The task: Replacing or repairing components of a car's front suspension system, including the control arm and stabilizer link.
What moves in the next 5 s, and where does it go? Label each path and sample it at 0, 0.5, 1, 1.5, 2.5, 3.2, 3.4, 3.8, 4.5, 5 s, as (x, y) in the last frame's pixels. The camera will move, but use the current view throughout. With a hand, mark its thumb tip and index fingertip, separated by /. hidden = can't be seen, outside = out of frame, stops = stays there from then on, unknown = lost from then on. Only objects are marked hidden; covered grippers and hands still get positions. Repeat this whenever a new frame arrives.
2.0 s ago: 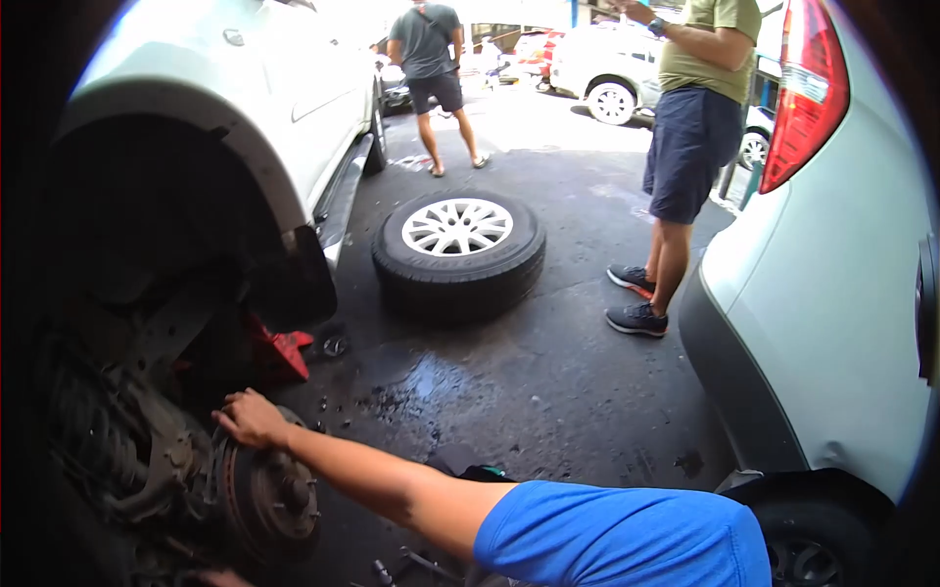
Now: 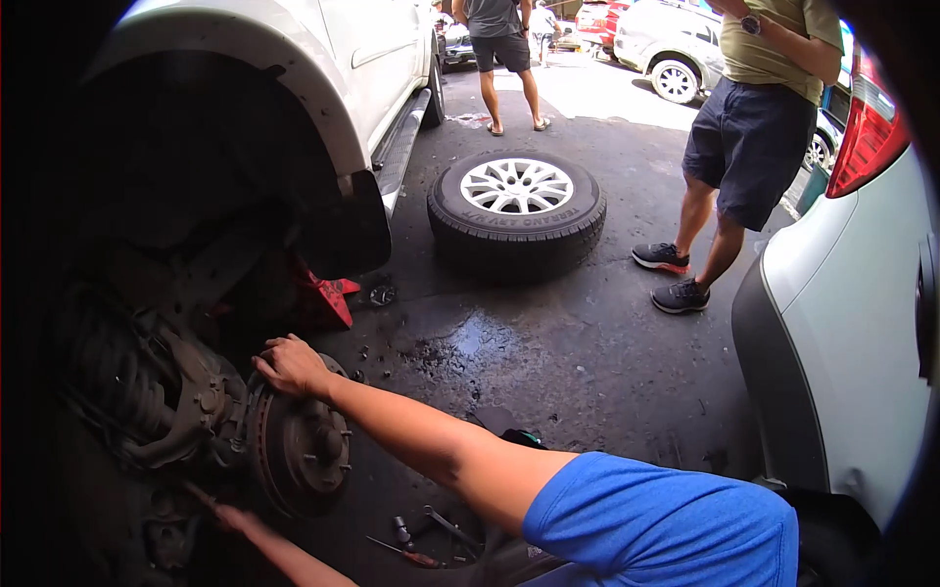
small metal lock nut: (213, 505) (207, 508) (219, 496) (212, 508) (218, 496) (222, 505) (199, 520) (213, 509) (225, 498) (213, 504)
left hand: (200, 494)/(203, 481) (207, 492)/(209, 483) (212, 504)/(212, 487) (203, 521)/(208, 504) (211, 490)/(216, 479) (209, 491)/(209, 477) (191, 511)/(194, 504) (208, 514)/(210, 496) (206, 515)/(207, 498) (212, 502)/(213, 495)
right hand: (253, 360)/(262, 362) (263, 345)/(275, 345) (262, 346)/(277, 348) (250, 356)/(263, 358) (266, 355)/(276, 358) (258, 357)/(273, 355) (237, 360)/(251, 366) (257, 351)/(269, 354) stops

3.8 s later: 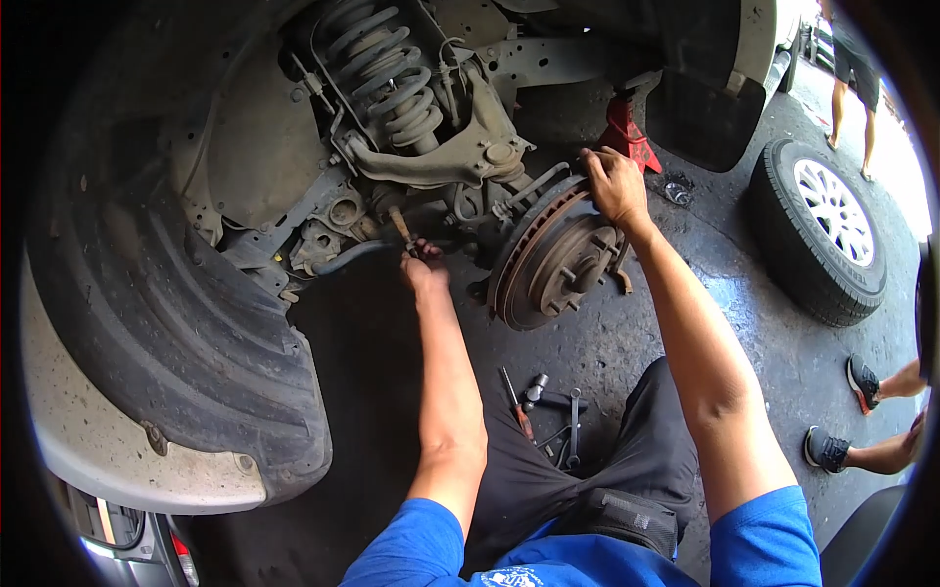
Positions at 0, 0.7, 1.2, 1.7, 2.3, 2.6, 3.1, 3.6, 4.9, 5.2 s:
small metal lock nut: (411, 247) (431, 245) (412, 243) (438, 247) (411, 243) (436, 242) (415, 247) (404, 248) (448, 247) (435, 248)
left hand: (402, 247)/(418, 235) (398, 247)/(413, 234) (412, 240)/(418, 236) (394, 239)/(407, 227) (404, 238)/(412, 234) (417, 237)/(429, 233) (420, 241)/(431, 236) (412, 239)/(429, 232) (443, 246)/(450, 240) (431, 242)/(440, 234)
right hand: (594, 153)/(597, 164) (589, 150)/(592, 157) (590, 157)/(593, 165) (580, 153)/(580, 164) (586, 154)/(588, 165) (599, 160)/(600, 171) (597, 159)/(598, 169) (594, 150)/(600, 165) (611, 166)/(614, 178) (607, 162)/(608, 173)

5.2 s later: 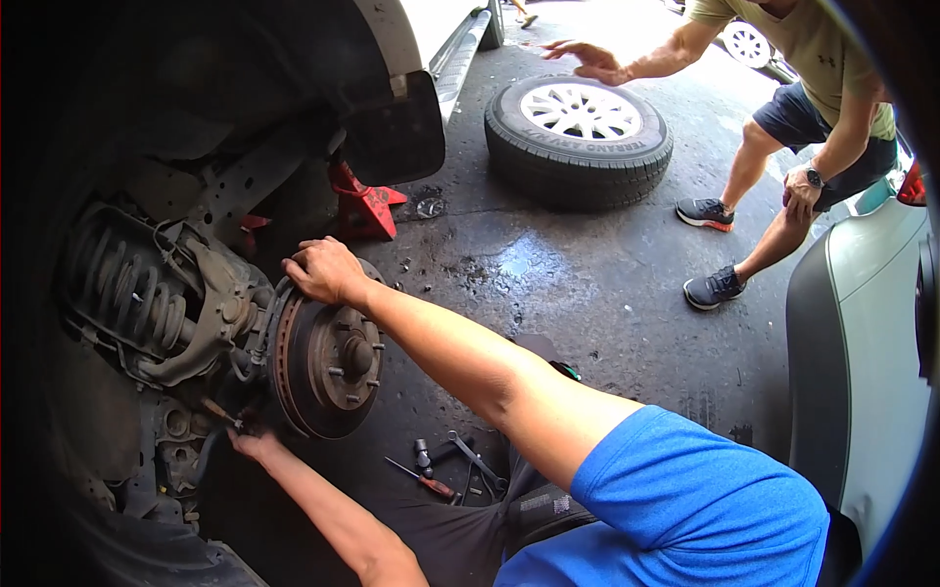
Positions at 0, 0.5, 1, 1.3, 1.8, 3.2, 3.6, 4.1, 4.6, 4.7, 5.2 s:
small metal lock nut: (238, 426) (194, 475) (225, 438) (226, 436) (238, 427) hidden (235, 442) (189, 476) (260, 413) (206, 477) (253, 411)
left hand: (232, 423)/(233, 411) (190, 463)/(191, 451) (231, 424)/(229, 423) (226, 428)/(225, 425) (227, 420)/(229, 412) (240, 402)/(247, 395) (218, 450)/(227, 419) (213, 442)/(220, 436) (226, 432)/(228, 419) (187, 465)/(191, 453) (255, 395)/(268, 374)
right hand: (285, 264)/(296, 269) (219, 296)/(233, 301) (270, 272)/(282, 278) (268, 271)/(280, 275) (284, 263)/(296, 268) (284, 264)/(301, 266) (271, 262)/(286, 264) (254, 263)/(270, 267) (270, 267)/(281, 271) (225, 294)/(237, 299) (308, 250)/(317, 255)

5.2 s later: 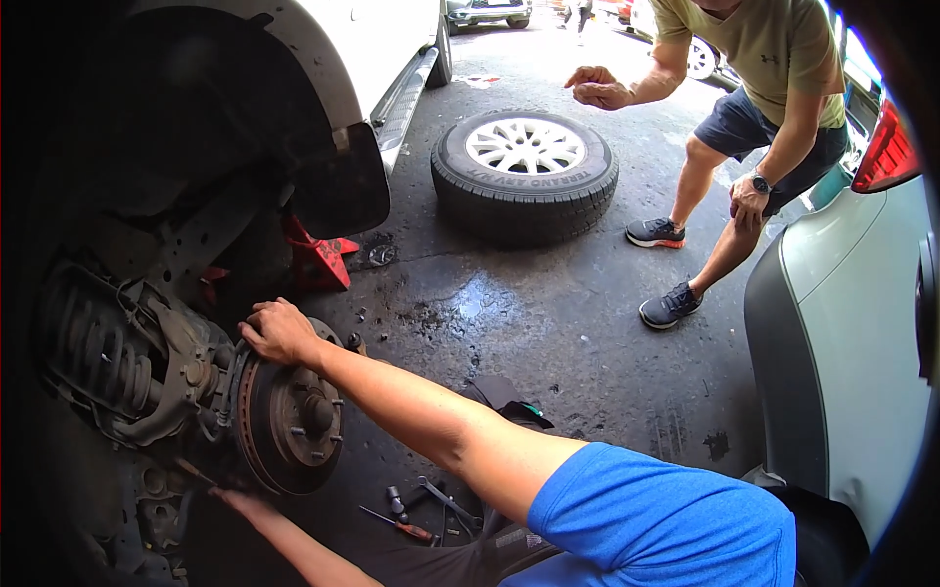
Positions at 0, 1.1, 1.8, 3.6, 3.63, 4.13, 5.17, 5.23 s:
left hand: (215, 472)/(224, 450) (347, 424)/(358, 426) (286, 543)/(315, 536) (232, 497)/(231, 482) stops
right hand: (241, 328)/(252, 330) (200, 361)/(214, 366) (214, 341)/(224, 346) (201, 357)/(222, 366) stops

